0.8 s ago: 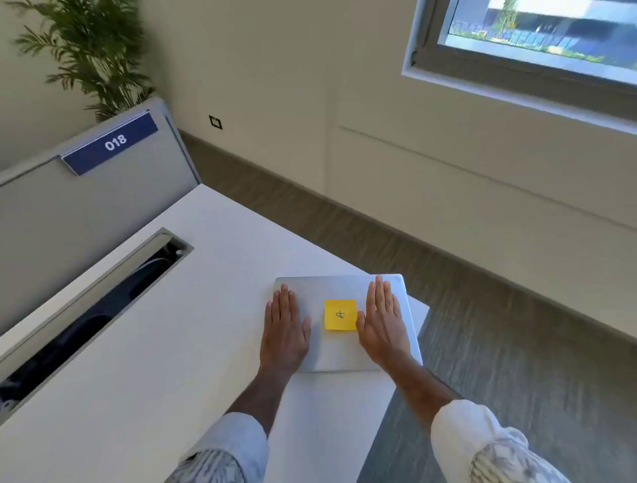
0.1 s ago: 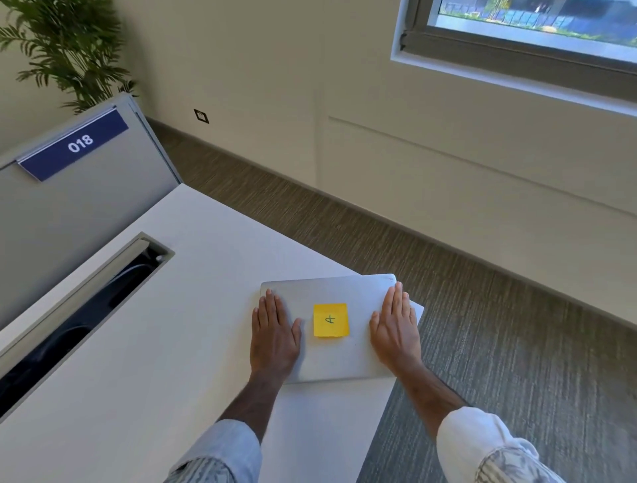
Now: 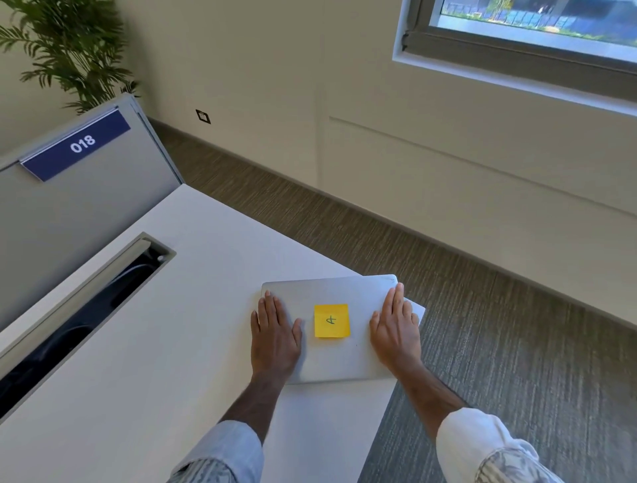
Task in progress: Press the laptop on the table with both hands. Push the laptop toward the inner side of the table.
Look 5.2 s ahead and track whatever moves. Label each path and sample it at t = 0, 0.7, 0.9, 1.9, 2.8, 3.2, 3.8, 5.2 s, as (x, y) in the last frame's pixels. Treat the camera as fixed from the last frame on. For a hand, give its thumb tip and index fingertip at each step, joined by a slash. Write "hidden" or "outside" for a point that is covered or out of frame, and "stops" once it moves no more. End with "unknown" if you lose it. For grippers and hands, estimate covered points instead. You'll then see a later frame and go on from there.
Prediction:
silver laptop with yellow sticky note: (333, 326) (333, 327) (332, 331) (233, 398) outside outside stops
left hand: (297, 322)/(273, 302) (296, 315)/(265, 306) (293, 309)/(260, 308) (162, 362)/(135, 383) outside outside outside outside
right hand: (379, 314)/(397, 294) (381, 310)/(399, 297) (380, 312)/(398, 299) (289, 365)/(313, 340) outside/(96, 467) outside outside outside

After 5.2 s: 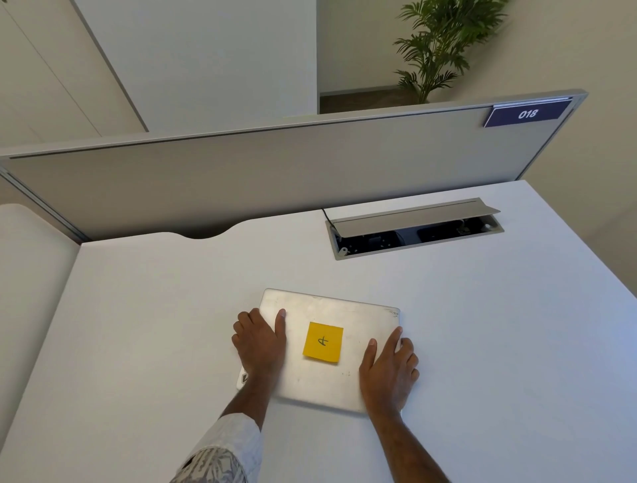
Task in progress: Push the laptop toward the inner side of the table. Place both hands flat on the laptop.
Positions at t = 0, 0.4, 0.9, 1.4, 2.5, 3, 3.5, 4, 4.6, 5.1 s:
silver laptop with yellow sticky note: (323, 349) (324, 349) (325, 351) (332, 360) (335, 354) stops
left hand: (281, 316)/(261, 327) (282, 316)/(261, 328) (282, 318)/(262, 332) (281, 335)/(261, 352) (282, 337)/(263, 355) (281, 337)/(262, 357) (280, 338)/(264, 357) (283, 342)/(264, 357) (303, 337)/(281, 322) (322, 338)/(305, 313)
right hand: (374, 346)/(399, 337) (373, 347)/(397, 339) (372, 349)/(395, 341) (377, 345)/(398, 334) (375, 330)/(393, 317) (375, 330)/(393, 317) (375, 330)/(392, 317) (376, 331)/(390, 314) (341, 331)/(347, 300) (338, 335)/(343, 302)

